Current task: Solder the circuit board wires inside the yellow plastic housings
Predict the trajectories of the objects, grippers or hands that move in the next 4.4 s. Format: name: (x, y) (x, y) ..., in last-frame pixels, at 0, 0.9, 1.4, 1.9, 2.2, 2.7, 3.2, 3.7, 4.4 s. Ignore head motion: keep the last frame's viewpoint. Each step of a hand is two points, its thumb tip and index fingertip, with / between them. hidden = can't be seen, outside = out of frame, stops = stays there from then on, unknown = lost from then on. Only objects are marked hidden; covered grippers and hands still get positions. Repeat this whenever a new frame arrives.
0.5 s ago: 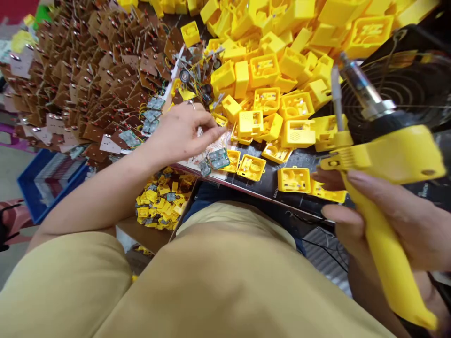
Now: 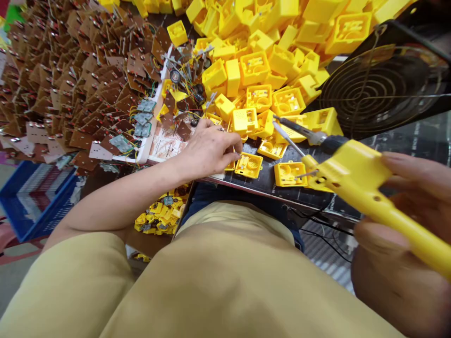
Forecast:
yellow soldering gun: (334, 172) (294, 191) (310, 173) (325, 158) (321, 139) (291, 150) (293, 146) (295, 152) (316, 151)
yellow plastic housing: (230, 162) hidden hidden hidden (212, 163) (212, 163) hidden hidden hidden
yellow plastic housing: (249, 166) (249, 166) (249, 166) (242, 168) (232, 169) (232, 169) (232, 169) (232, 169) (227, 167)
yellow plastic housing: (290, 175) (290, 175) (290, 175) (286, 177) (265, 174) (265, 175) (255, 173) (256, 173) (251, 171)
left hand: (232, 154)/(234, 158) (236, 155)/(233, 157) (236, 154)/(233, 157) (242, 180)/(248, 165) (213, 105)/(208, 104) (218, 112)/(219, 114) (208, 160)/(226, 147) (214, 156)/(216, 146) (221, 156)/(221, 156)

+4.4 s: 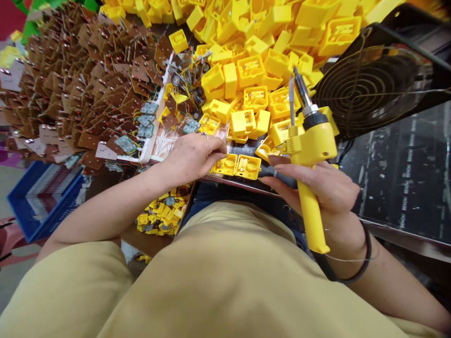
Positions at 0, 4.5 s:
left hand: (220, 154)/(220, 155) (246, 162)/(241, 155)

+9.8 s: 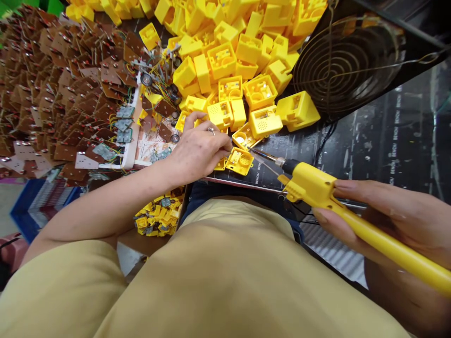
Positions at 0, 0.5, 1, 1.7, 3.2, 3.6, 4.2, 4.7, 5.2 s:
yellow soldering gun: (311, 186) (311, 187) (291, 189) (307, 186) hidden (350, 102) (299, 127) (305, 135) (300, 140)
yellow plastic housing: (220, 162) hidden hidden hidden (154, 223) hidden hidden hidden hidden
yellow plastic housing: (240, 161) (240, 161) (240, 161) (240, 161) (183, 201) hidden hidden hidden hidden
yellow plastic housing: (246, 138) (246, 138) (246, 138) (246, 138) (246, 138) (246, 138) (222, 156) (228, 171) (235, 165)
yellow plastic housing: (265, 122) (265, 122) (265, 122) (265, 122) (265, 122) (265, 122) (265, 165) (264, 156) (262, 165)
left hand: (225, 148)/(227, 156) (229, 149)/(229, 154) (228, 144)/(225, 154) (232, 145)/(227, 154) (147, 228)/(162, 204) (180, 205)/(180, 203) (215, 160)/(214, 164) (215, 166)/(230, 164) (230, 173)/(225, 156)
right hand: (314, 210)/(322, 183) (307, 226)/(315, 193) (295, 210)/(302, 204) (311, 208)/(316, 208) unknown

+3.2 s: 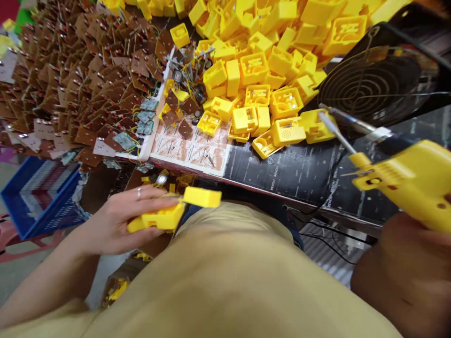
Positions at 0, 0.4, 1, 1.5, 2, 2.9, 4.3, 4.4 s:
yellow soldering gun: hidden (387, 120) (328, 138) (330, 147) (326, 151) (288, 146) (283, 151) (269, 153)
yellow plastic housing: (266, 146) (266, 146) (242, 158) (244, 173) (253, 168) (237, 163) (242, 172) (242, 172)
yellow plastic housing: (288, 131) (288, 131) (285, 171) (282, 163) (279, 171) (258, 166) (264, 168) hidden
left hand: (162, 220)/(182, 197) (190, 201)/(190, 200) (237, 160)/(233, 164) (234, 167)/(247, 167) (250, 175)/(245, 158) (227, 168)/(224, 170) (148, 164)/(138, 164) (148, 170)/(134, 163)

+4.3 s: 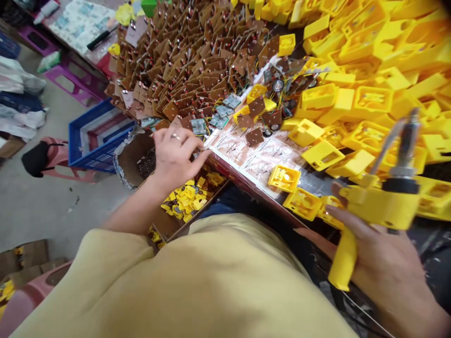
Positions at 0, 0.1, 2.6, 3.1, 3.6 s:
yellow soldering gun: (377, 207) (355, 200) (340, 218) (378, 229) (374, 240)
yellow plastic housing: (302, 204) (302, 204) (293, 178) stops
yellow plastic housing: (331, 211) hidden (327, 197) stops
left hand: (211, 154)/(201, 149) (206, 158)/(196, 147) (284, 164)/(281, 165) (285, 164)/(283, 165) (277, 172)/(274, 174)
right hand: (307, 224)/(317, 201) (296, 220)/(304, 199) (339, 239)/(342, 241) (375, 254)/(376, 243) (349, 257)/(378, 254)

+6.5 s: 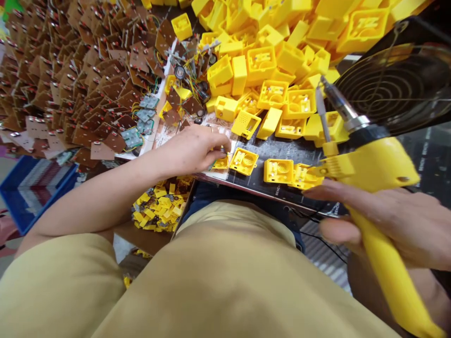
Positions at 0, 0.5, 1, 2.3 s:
yellow soldering gun: (370, 169) (334, 187) (303, 203) (308, 197)

